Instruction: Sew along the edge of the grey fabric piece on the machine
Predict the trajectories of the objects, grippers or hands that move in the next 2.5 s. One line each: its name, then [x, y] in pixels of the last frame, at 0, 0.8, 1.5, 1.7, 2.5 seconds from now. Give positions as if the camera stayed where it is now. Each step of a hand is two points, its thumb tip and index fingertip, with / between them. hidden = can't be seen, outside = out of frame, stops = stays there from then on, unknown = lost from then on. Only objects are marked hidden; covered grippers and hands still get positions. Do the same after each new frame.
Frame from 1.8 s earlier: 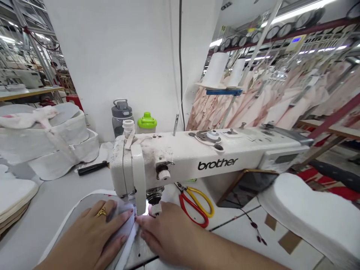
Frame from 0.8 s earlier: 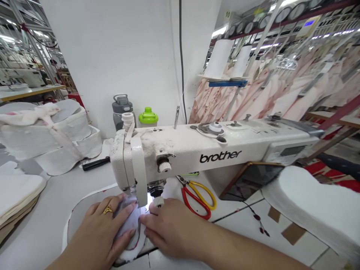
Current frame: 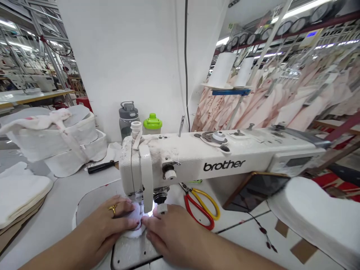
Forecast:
grey fabric piece with white edging: [107, 208] [100, 215] [107, 232] [111, 231] [123, 236]
left hand: [123, 225]/[140, 224] [125, 216]/[139, 210] [133, 231]/[140, 213] [129, 231]/[141, 215] [133, 237]/[140, 218]
right hand: [147, 233]/[148, 227] [148, 228]/[148, 223] [148, 225]/[145, 219] [149, 225]/[148, 221] [156, 233]/[153, 231]

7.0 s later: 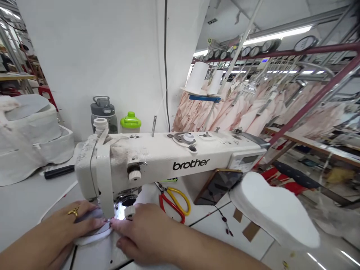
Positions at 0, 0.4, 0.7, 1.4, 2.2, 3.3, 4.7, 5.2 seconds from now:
grey fabric piece with white edging: [79, 214] [83, 209] [86, 203] [71, 218] [62, 232] [67, 233] [74, 233] [71, 233]
left hand: [82, 228]/[106, 219] [76, 226]/[107, 217] [78, 222]/[106, 215] unknown
right hand: [119, 245]/[119, 226] [119, 242]/[121, 228] [119, 238]/[122, 225] [117, 240]/[119, 228] [118, 237]/[120, 226] [119, 237]/[120, 229] [121, 248]/[126, 245] [120, 248]/[125, 245]

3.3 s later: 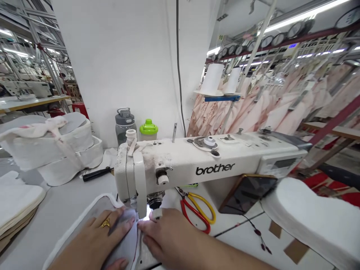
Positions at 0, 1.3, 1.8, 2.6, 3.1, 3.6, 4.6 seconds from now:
grey fabric piece with white edging: [100, 231] [105, 231] [103, 231] [103, 224] [104, 222] [97, 223] [99, 216]
right hand: [143, 239]/[143, 232] [146, 250]/[150, 248] [145, 250]/[149, 248] [145, 242]/[142, 235] [144, 242]/[141, 234] [144, 238]/[141, 233] [142, 240]/[140, 229]

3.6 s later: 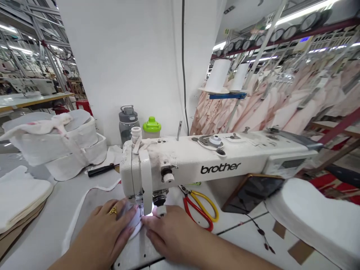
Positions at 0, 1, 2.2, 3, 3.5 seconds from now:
grey fabric piece with white edging: [104, 216] [105, 210] [116, 228] [116, 226] [121, 233]
left hand: [130, 224]/[137, 212] [128, 224]/[138, 212] [132, 241]/[139, 217] [133, 229]/[135, 212] [129, 223]/[131, 206]
right hand: [149, 232]/[146, 228] [146, 234]/[145, 224] [147, 234]/[148, 229] [151, 229]/[154, 225] [153, 227]/[158, 226]

